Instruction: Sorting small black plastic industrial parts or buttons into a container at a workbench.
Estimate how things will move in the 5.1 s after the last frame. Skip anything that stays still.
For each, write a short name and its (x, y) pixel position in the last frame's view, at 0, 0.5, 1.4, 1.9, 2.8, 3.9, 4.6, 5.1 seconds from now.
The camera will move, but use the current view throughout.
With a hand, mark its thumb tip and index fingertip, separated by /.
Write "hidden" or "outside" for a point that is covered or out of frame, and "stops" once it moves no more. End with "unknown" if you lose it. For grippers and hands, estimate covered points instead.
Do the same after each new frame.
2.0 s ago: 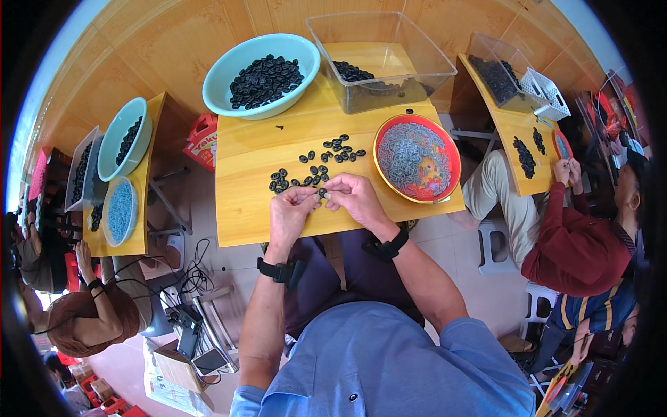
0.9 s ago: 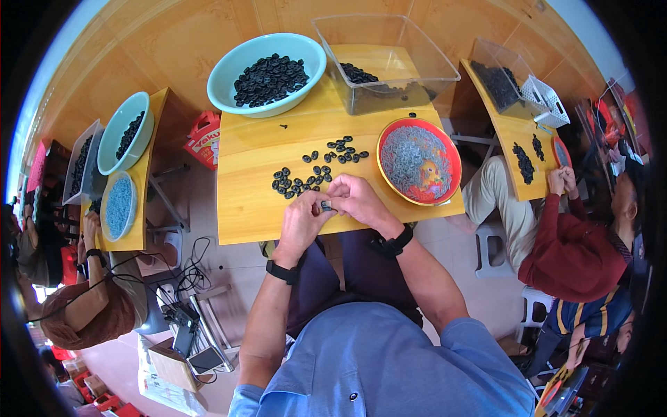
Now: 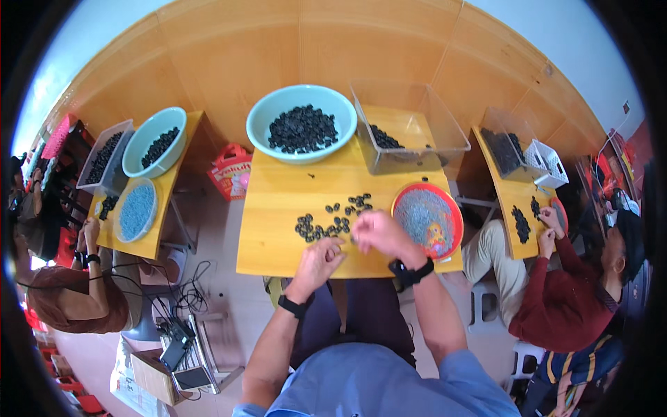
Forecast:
left hand: (344, 255)/(341, 243) (344, 254)/(341, 250) (335, 244)/(334, 241) stops
right hand: (356, 237)/(353, 234) (359, 204)/(354, 203) (343, 240)/(339, 238) (341, 245)/(340, 242) (453, 233)/(453, 233) (395, 239)/(394, 237) (341, 243)/(339, 239) (344, 242)/(341, 240)

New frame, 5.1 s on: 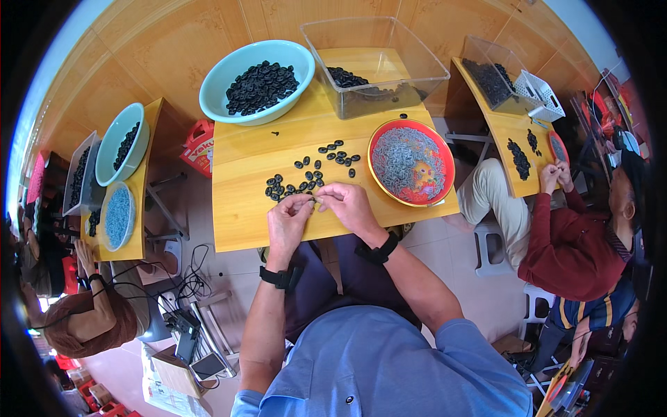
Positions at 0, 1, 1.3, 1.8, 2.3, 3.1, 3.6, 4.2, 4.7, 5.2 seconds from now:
black oval button cap: (351, 173) (351, 173) (351, 173) (351, 173) (334, 199) (322, 194) (320, 194) stops
right hand: (322, 197)/(319, 194) (318, 194)/(319, 196) (353, 180)/(352, 168) (351, 182)/(350, 176) (337, 190)/(340, 190) (327, 195)/(322, 188) (326, 196)/(321, 189) stops

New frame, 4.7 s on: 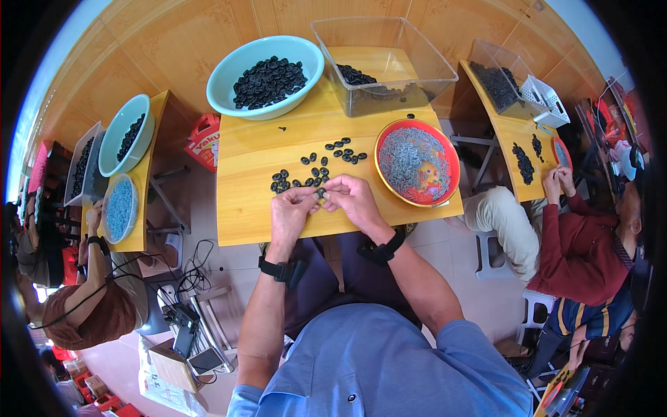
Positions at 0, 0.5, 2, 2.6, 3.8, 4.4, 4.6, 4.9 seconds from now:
left hand: (316, 194)/(316, 190) (316, 195)/(316, 192) (329, 205)/(318, 200) (317, 198)/(313, 190) (284, 189)/(278, 187) (305, 189)/(303, 185) (305, 189)/(304, 188) (305, 192)/(305, 191)
right hand: (326, 194)/(324, 189) (326, 194)/(323, 190) (327, 199)/(329, 196) (337, 183)/(335, 180) (318, 173)/(320, 169) (314, 180)/(311, 178) stops

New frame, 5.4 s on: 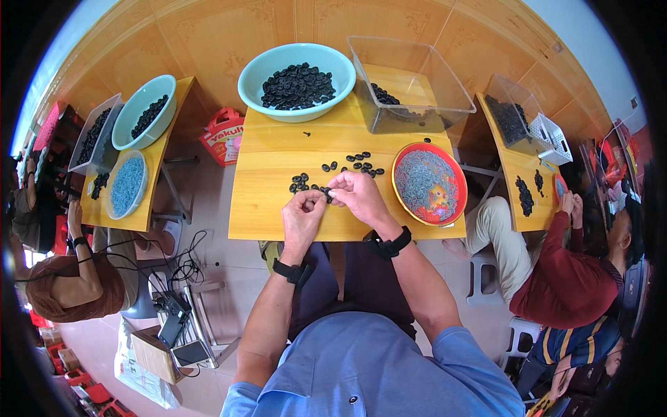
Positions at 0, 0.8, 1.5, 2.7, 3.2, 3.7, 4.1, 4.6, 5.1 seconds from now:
black oval button base: (328, 194) (327, 195) (331, 196) (326, 204) (327, 207) (322, 205) (323, 201) (326, 201) (320, 196)
right hand: (332, 191)/(331, 188) (334, 191)/(332, 188) (338, 195)/(337, 189) (334, 203)/(332, 202) (335, 206)/(331, 204) (361, 204)/(361, 202) (446, 201)/(444, 201) (453, 196)/(451, 197) (440, 202)/(439, 202)

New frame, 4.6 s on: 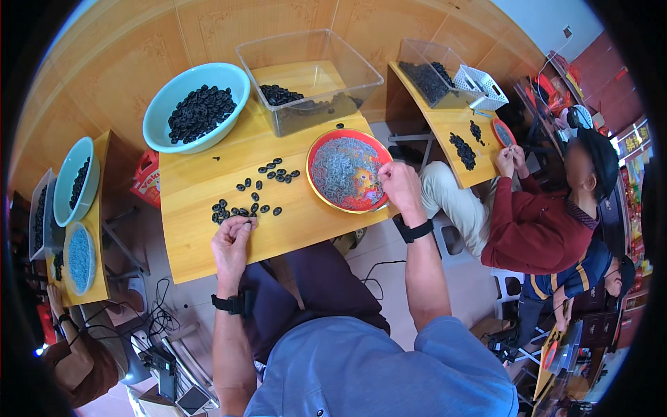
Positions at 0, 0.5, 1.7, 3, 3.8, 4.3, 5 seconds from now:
black oval button cap: (277, 211) (277, 211) hidden (269, 203) (269, 215) (264, 218) (262, 219)
right hand: (383, 175)/(381, 176) (371, 185)/(370, 185) (262, 219)/(261, 214) (273, 208)/(275, 200) (273, 213)/(269, 208) (270, 219)/(263, 212) (268, 217)/(264, 213)

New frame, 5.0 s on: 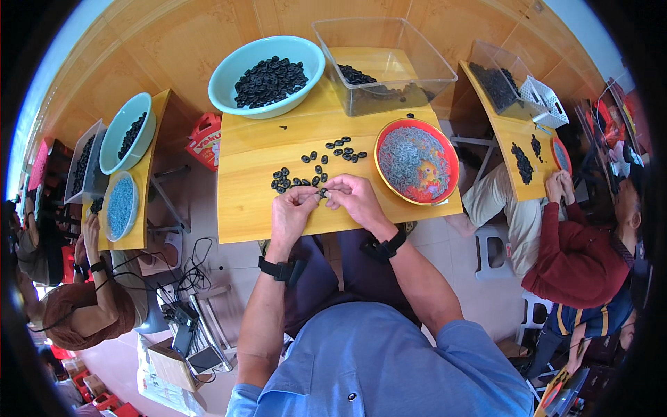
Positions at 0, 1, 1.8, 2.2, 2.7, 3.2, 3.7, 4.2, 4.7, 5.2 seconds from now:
black oval button cap: (323, 193) (323, 193) (326, 204) (324, 204) (324, 204) (337, 192) hidden hidden hidden hidden
handful of black oval buttons: (345, 150) (345, 150) (345, 150) (345, 150) (345, 150) (345, 150) (345, 150) (345, 150) (339, 149) (384, 149)
left hand: (316, 196)/(315, 191) (318, 197)/(317, 193) (326, 209)/(322, 196) (330, 209)/(322, 196) (328, 209)/(320, 202) (275, 184)/(273, 179) (276, 184)/(275, 179) (302, 189)/(289, 173) (323, 194)/(292, 162) (331, 190)/(319, 157)
right hand: (328, 193)/(325, 188) (329, 192)/(324, 189) (326, 196)/(324, 192) (325, 197)/(326, 190) (323, 201)/(326, 195) (338, 189)/(336, 191) (320, 164)/(319, 156) (365, 187)/(365, 169) (313, 167)/(333, 141) (378, 155)/(381, 142)

